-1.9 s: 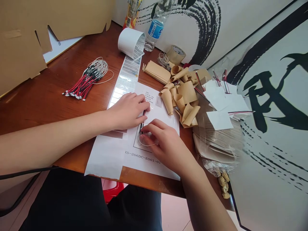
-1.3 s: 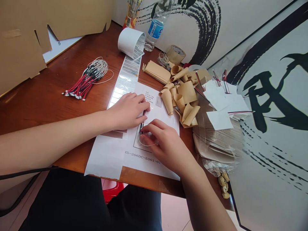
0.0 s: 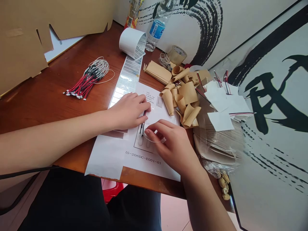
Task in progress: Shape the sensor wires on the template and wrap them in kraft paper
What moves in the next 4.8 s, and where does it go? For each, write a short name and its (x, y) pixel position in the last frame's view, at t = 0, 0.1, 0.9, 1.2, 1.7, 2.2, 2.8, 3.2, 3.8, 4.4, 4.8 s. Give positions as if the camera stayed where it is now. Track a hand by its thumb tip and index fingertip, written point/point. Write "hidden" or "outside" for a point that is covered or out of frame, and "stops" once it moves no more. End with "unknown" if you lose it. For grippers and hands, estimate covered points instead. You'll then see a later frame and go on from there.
left hand: (146, 116)/(147, 112) (146, 116)/(147, 112) (149, 117)/(148, 112) (151, 129)/(148, 113) (148, 129)/(148, 113) (148, 137)/(150, 115) (148, 138)/(149, 115) (148, 138)/(149, 115) (149, 136)/(149, 115) stops
right hand: (147, 130)/(148, 137) (148, 129)/(149, 138) (161, 118)/(160, 124) (162, 117)/(158, 124) (155, 123)/(151, 126) (153, 127)/(148, 127) (152, 125)/(146, 127) (151, 127)/(146, 127) (148, 126)/(147, 126) (147, 128)/(148, 128) (150, 125)/(147, 127)

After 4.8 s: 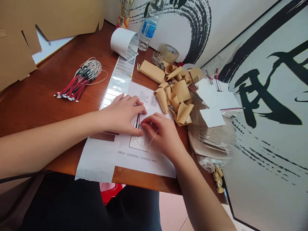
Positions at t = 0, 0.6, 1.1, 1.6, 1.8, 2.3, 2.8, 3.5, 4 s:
left hand: (144, 134)/(144, 115) (144, 135)/(144, 115) (144, 134)/(144, 115) (144, 134)/(144, 115) (144, 133)/(144, 115) (144, 133)/(144, 115) (143, 125)/(144, 114) stops
right hand: (144, 125)/(141, 127) (153, 126)/(145, 126) (154, 131)/(140, 132) (155, 132)/(140, 133) (155, 131)/(140, 133) (155, 132)/(143, 135) (156, 132)/(141, 133) (154, 132)/(141, 135) (155, 133)/(141, 136)

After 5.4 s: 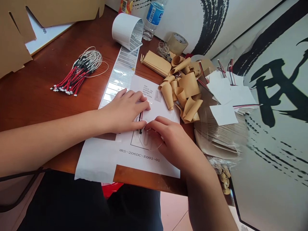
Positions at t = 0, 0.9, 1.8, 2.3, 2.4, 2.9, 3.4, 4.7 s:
right hand: (157, 134)/(145, 134) (150, 131)/(146, 133) (151, 134)/(148, 135) (151, 133)/(147, 136) (150, 133)/(147, 136) (150, 134)/(148, 137) (150, 134)/(148, 136) (149, 137)/(147, 136)

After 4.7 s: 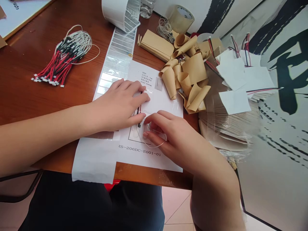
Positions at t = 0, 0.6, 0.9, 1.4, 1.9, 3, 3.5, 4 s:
right hand: (148, 131)/(146, 130) (148, 130)/(145, 130) (148, 130)/(146, 130) (147, 130)/(146, 129) (147, 131)/(145, 129) (147, 131)/(147, 130) (153, 125)/(149, 129) (154, 121)/(152, 127)

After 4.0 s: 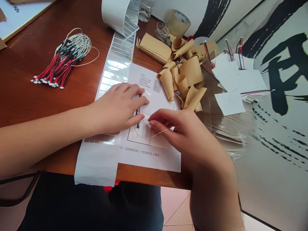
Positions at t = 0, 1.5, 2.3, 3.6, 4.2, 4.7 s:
right hand: (152, 123)/(151, 128) (150, 113)/(151, 117) (147, 115)/(148, 120) (151, 116)/(150, 121) (151, 111)/(152, 118) (157, 104)/(159, 111)

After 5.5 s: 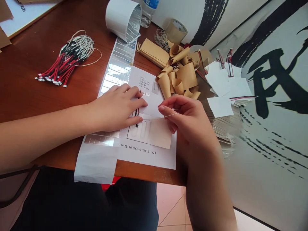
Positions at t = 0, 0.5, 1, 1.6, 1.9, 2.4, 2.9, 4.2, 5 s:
left hand: (142, 118)/(145, 105) (142, 115)/(144, 104) (140, 113)/(143, 104) (139, 123)/(143, 104) (138, 128)/(143, 104) (142, 124)/(143, 105) (137, 130)/(143, 105) stops
right hand: (157, 107)/(160, 111) (153, 113)/(155, 117) (146, 129)/(146, 134) (143, 142)/(137, 146) (136, 149)/(134, 153) (136, 146)/(134, 152) (144, 132)/(143, 138) (149, 126)/(146, 129) (148, 124)/(147, 128)

